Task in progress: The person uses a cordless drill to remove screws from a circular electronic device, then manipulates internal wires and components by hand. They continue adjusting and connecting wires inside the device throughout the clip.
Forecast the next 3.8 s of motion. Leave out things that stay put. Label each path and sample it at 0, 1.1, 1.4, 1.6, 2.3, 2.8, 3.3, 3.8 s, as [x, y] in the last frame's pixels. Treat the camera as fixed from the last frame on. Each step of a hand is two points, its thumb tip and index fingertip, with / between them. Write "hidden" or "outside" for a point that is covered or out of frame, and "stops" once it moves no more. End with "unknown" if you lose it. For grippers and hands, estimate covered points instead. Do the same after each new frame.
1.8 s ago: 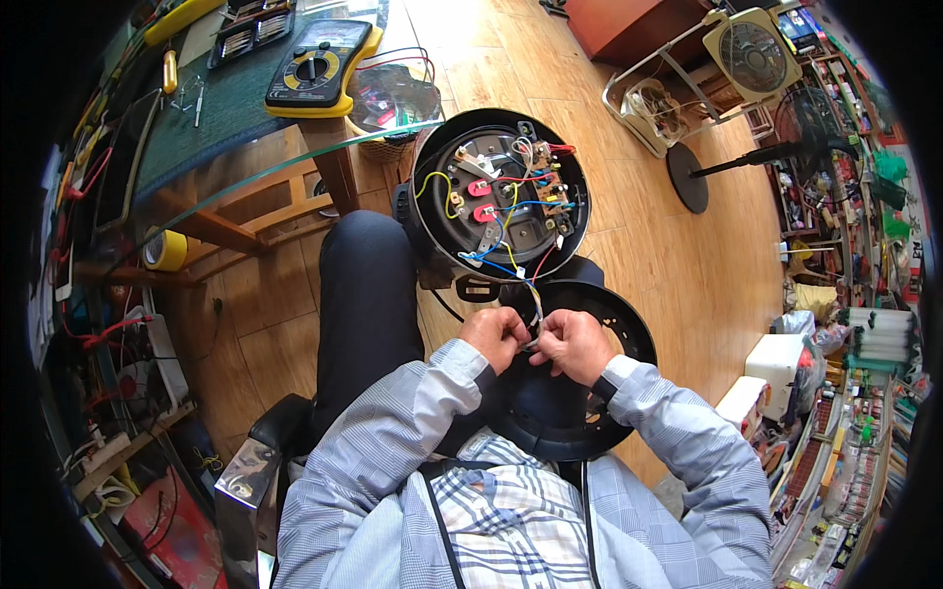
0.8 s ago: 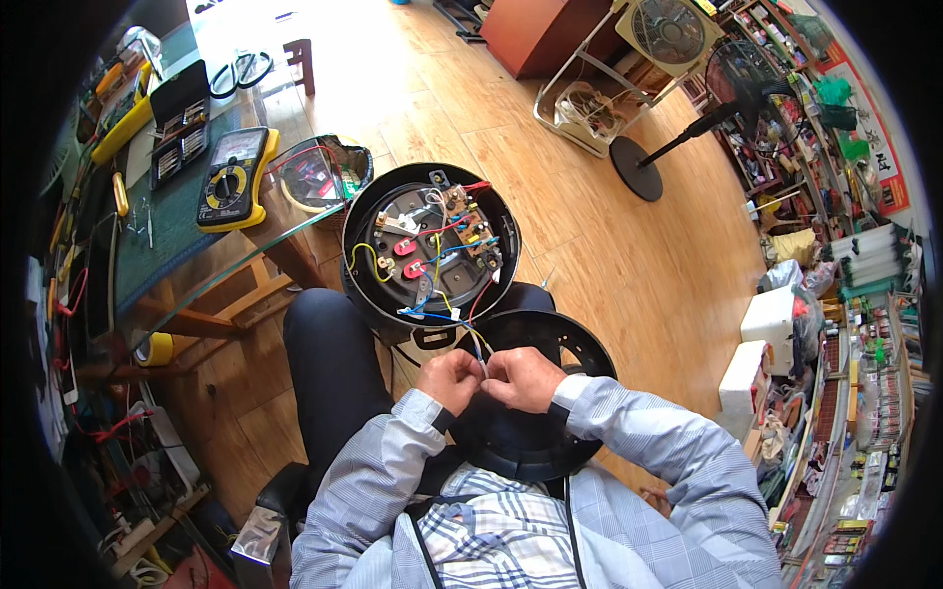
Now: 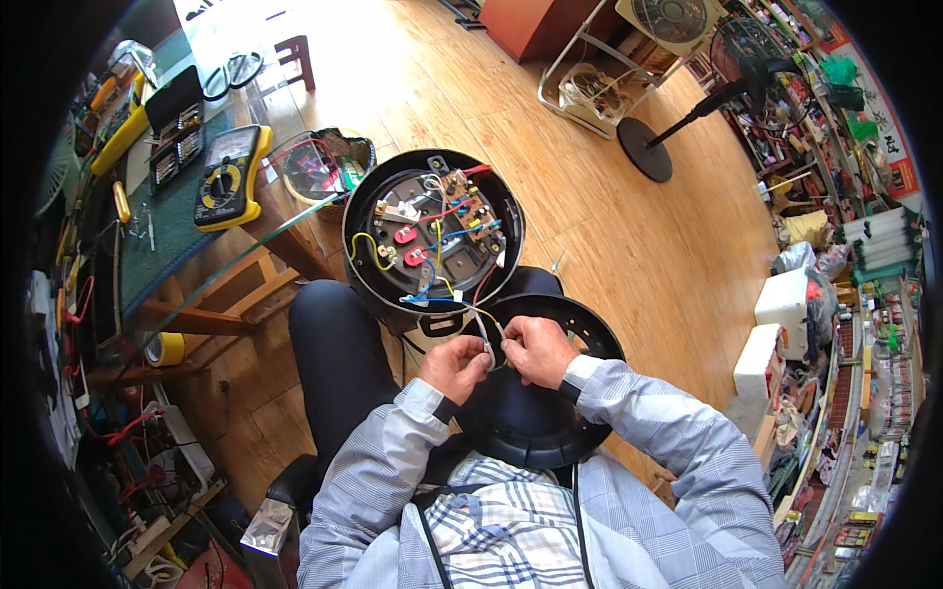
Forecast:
bundle of thin wires with white sleeves: [489, 345] [475, 344] [484, 351] [490, 357] [521, 352] [536, 353] [557, 353] [557, 353]
red multimeter test probe with lead: hidden hidden hidden hidden [311, 233] [362, 310] [409, 342] [456, 300]
black multimeter test probe with lead: hidden hidden hidden hidden hidden [373, 322] [426, 354] [473, 291]
left hand: [486, 359]/[486, 348] [437, 321]/[436, 307] [339, 274]/[334, 263] [347, 244]/[329, 225] [316, 218]/[325, 224] [318, 224]/[335, 211] [291, 234]/[310, 220] [489, 344]/[492, 335]
right hand: [507, 341]/[508, 347] [510, 335]/[514, 325] [501, 330]/[502, 325] [499, 330]/[499, 325] [487, 334]/[485, 325] [406, 363]/[396, 280] [425, 364]/[425, 381] [468, 291]/[446, 301]

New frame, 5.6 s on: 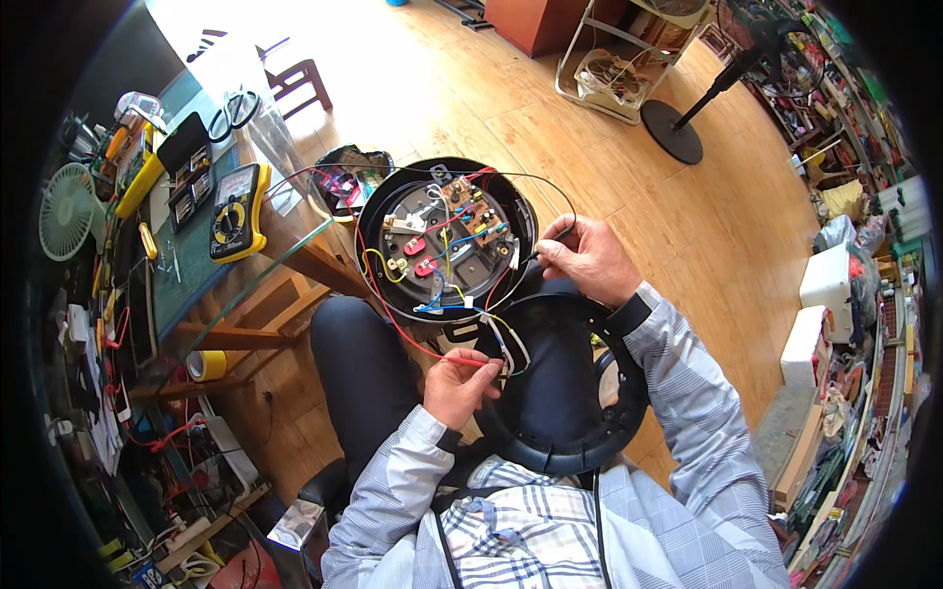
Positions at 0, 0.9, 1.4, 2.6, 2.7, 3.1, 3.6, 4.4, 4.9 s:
red multimeter test probe with lead: [466, 361] [460, 361] [459, 361] [475, 357] [475, 356] [477, 354] [466, 359] [449, 353] [441, 352]
black multimeter test probe with lead: [557, 239] [550, 225] [532, 234] [533, 233] [531, 232] [534, 234] [534, 232] [607, 282] [605, 335]
left hand: [495, 363]/[487, 359] [485, 363]/[481, 363] [482, 364]/[476, 364] [498, 361]/[498, 365] [497, 359]/[498, 363] [499, 360]/[498, 362] [491, 365]/[489, 365] [466, 357]/[462, 355] [453, 354]/[455, 347]
right hand: [539, 244]/[542, 245] [537, 226]/[535, 225] [522, 236]/[515, 236] [535, 234]/[530, 231] [536, 235]/[531, 231] [538, 234]/[533, 231] [529, 233]/[524, 229] [593, 289]/[594, 299] [584, 342]/[591, 341]

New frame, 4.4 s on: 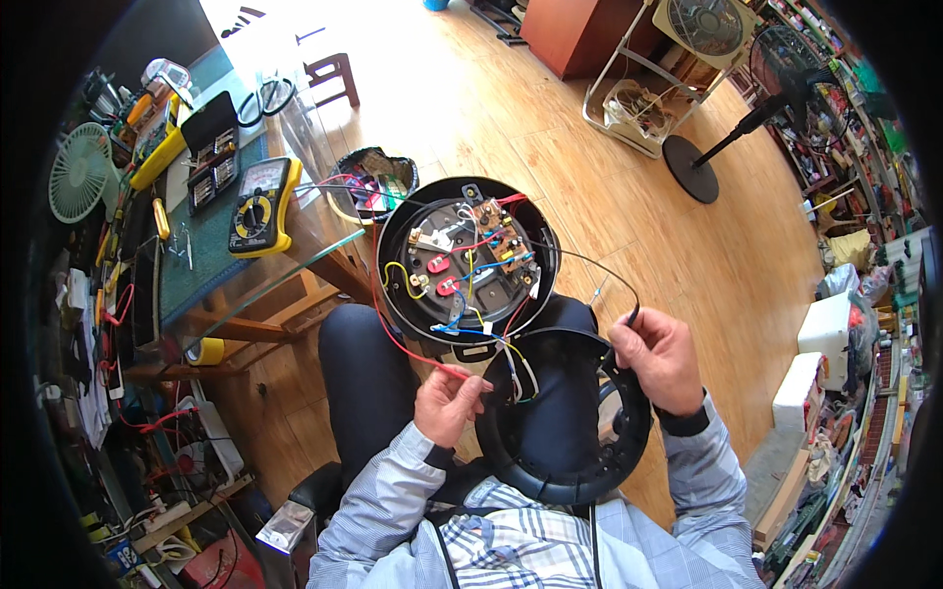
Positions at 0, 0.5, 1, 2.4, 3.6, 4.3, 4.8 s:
red multimeter test probe with lead: [458, 373] [451, 370] [493, 413] [442, 369] [501, 378] stops
black multimeter test probe with lead: [626, 324] [618, 373] [526, 423] [455, 370] [521, 375] stops
left hand: [475, 379]/[471, 376] [463, 374]/[464, 367] [512, 427]/[532, 413] [456, 369]/[468, 374] [516, 381]/[515, 383] [515, 392]/[508, 394] [514, 395]/[506, 396]
right hand: [613, 330]/[611, 338] [597, 379]/[604, 378] [527, 439]/[545, 434] [539, 380]/[530, 369] [528, 379]/[536, 379] stops

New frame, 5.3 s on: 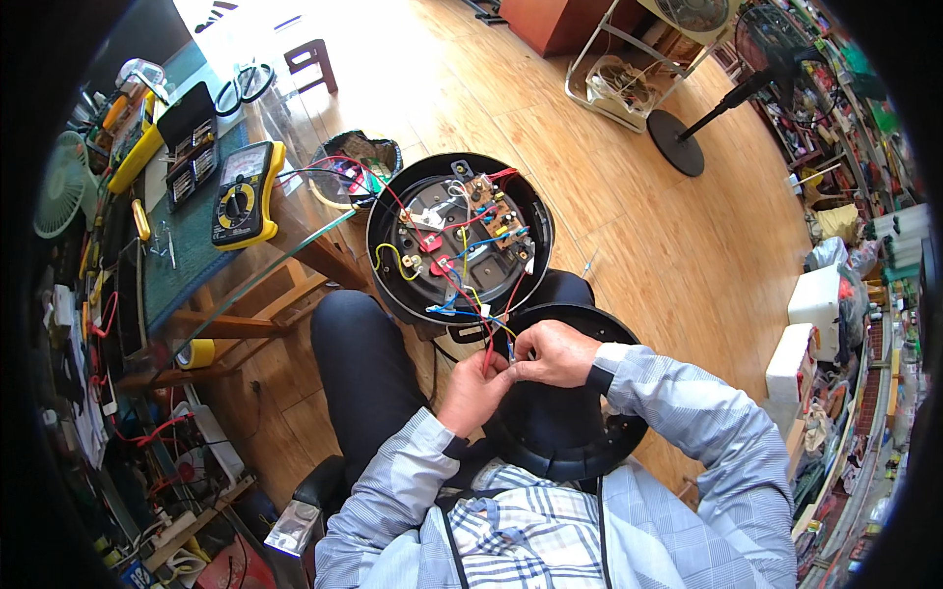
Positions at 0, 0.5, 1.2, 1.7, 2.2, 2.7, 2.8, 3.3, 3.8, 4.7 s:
left hand: [518, 368]/[505, 373] [509, 375]/[502, 377] [511, 376]/[503, 379] [511, 375]/[499, 380] [510, 377]/[499, 379] [512, 376]/[502, 377] [513, 376]/[503, 378] [512, 376]/[504, 378] [510, 373]/[500, 378] [484, 351]/[510, 345]
right hand: [521, 373]/[526, 366] [517, 357]/[524, 353] [519, 372]/[525, 366] [520, 367]/[528, 363] [519, 362]/[526, 357] [519, 363]/[528, 358] [519, 369]/[529, 363] [520, 361]/[533, 359] [519, 354]/[529, 360] [513, 392]/[509, 375]

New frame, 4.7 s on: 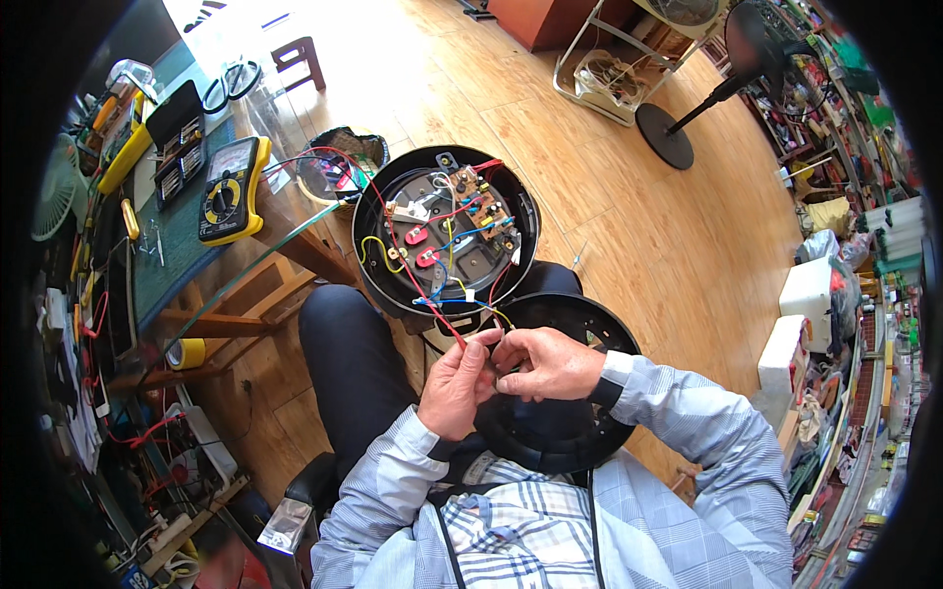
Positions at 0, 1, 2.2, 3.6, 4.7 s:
red multimeter test probe with lead: [466, 348] [471, 373] [476, 368] [456, 365] [444, 392]
black multimeter test probe with lead: [510, 365] [545, 285] [474, 240] [539, 248] [491, 411]
left hand: [472, 342]/[498, 337] [495, 372]/[491, 367] [503, 367]/[496, 364] [480, 363]/[480, 363] [497, 416]/[494, 410]
right hand: [502, 383]/[497, 367] [520, 274]/[507, 282] [453, 249]/[449, 245] [523, 255]/[525, 261] [504, 430]/[504, 417]

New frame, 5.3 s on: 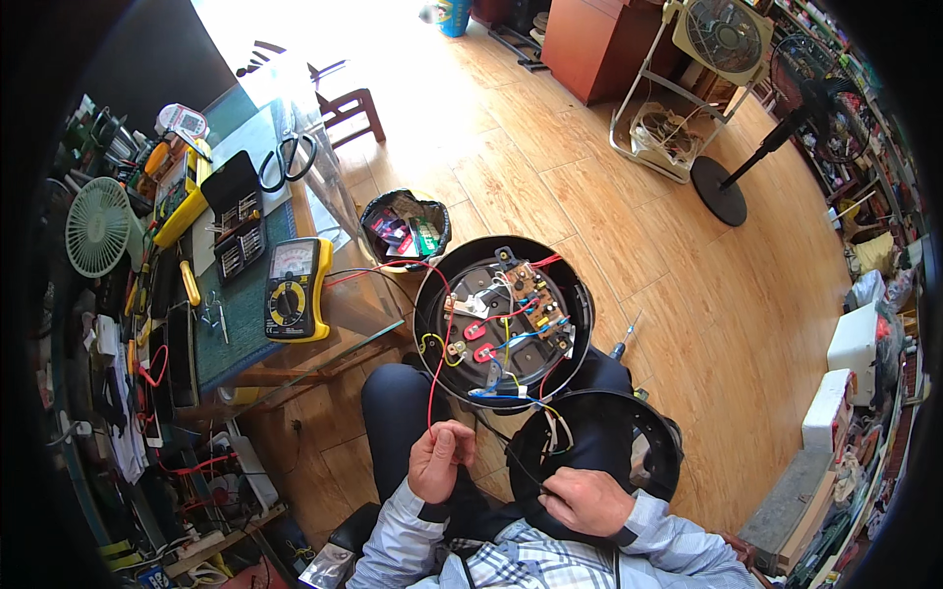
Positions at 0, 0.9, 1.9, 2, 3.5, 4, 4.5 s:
red multimeter test probe with lead: [438, 439] [487, 432] [521, 431] [520, 430] [538, 435] [546, 433] [550, 435]
black multimeter test probe with lead: [545, 489] [596, 452] [583, 442] [582, 441] [588, 434] [570, 417] [572, 418]
left hand: [443, 432]/[470, 434] [503, 432]/[522, 430] [544, 440]/[546, 437] [545, 440]/[546, 437] [565, 453]/[564, 445] stops
right hand: [544, 502]/[550, 494] [582, 460]/[585, 454] [581, 449]/[579, 435] [580, 450]/[577, 436] [584, 433]/[576, 437] [558, 425]/[564, 425] [560, 419]/[564, 421]

